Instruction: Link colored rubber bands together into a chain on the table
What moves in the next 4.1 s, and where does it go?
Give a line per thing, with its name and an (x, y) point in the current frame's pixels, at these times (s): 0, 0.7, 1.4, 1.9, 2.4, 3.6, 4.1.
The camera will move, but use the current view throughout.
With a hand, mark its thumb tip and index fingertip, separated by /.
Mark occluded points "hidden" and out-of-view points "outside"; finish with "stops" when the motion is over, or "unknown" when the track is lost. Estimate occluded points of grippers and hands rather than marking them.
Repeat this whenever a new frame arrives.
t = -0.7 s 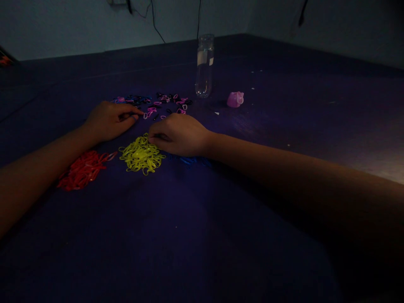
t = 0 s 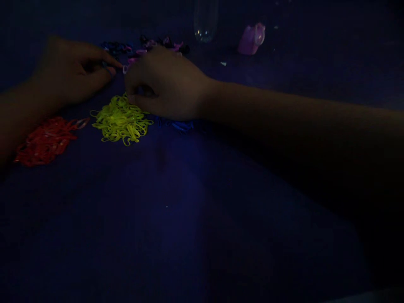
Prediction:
right hand: (133, 99)/(135, 102) (137, 107)/(140, 114) (136, 106)/(141, 113) stops

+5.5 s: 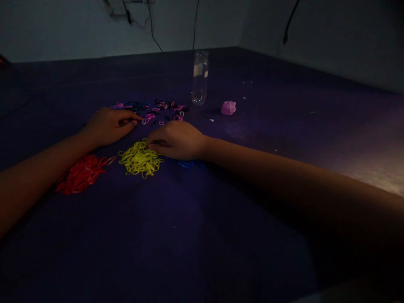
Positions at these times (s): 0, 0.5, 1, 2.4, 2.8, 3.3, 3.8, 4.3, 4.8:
left hand: (136, 123)/(138, 120) (136, 124)/(138, 120) (135, 124)/(144, 123) (135, 125)/(144, 124) (135, 124)/(144, 124) (133, 125)/(146, 124) (137, 124)/(147, 111) (138, 125)/(148, 120) (138, 124)/(146, 124)

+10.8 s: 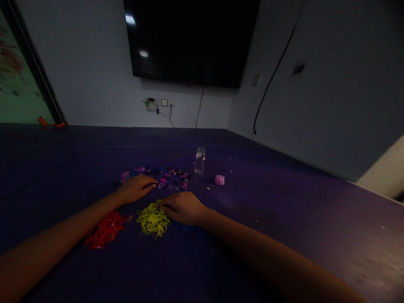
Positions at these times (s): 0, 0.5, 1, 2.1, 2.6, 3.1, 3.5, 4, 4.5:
left hand: (154, 186)/(158, 185) (154, 186)/(158, 185) (154, 186)/(159, 185) (155, 186)/(158, 185) (154, 185)/(157, 183) (155, 185)/(150, 187) stops

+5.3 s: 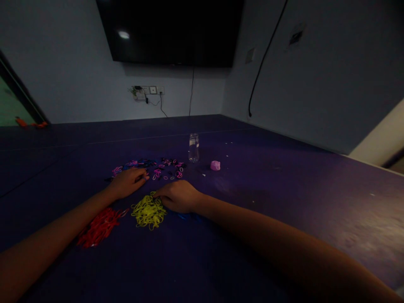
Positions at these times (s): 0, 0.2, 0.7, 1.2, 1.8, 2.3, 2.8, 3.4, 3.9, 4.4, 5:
right hand: (161, 199)/(153, 199) (161, 199)/(153, 199) (163, 198)/(152, 199) (164, 198)/(152, 199) (166, 196)/(154, 198) (164, 197)/(153, 198) (164, 198)/(153, 198) (164, 200)/(154, 199) (164, 199)/(153, 200) (164, 194)/(157, 192) (166, 196)/(156, 196)

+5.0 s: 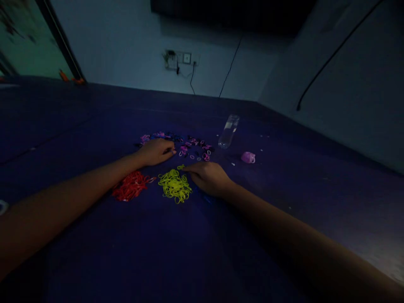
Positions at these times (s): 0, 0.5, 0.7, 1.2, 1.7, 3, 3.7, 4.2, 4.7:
left hand: (175, 153)/(171, 154) (175, 152)/(170, 155) (178, 154)/(169, 156) (181, 161)/(170, 156) (181, 160)/(170, 156) (179, 155)/(169, 157) stops
right hand: (192, 174)/(181, 171) (192, 176)/(179, 173) (190, 176)/(178, 173) (191, 168)/(186, 172) (193, 158)/(188, 169) (218, 140)/(196, 161) (209, 140)/(197, 159) (198, 149)/(189, 166) (197, 149)/(189, 167)

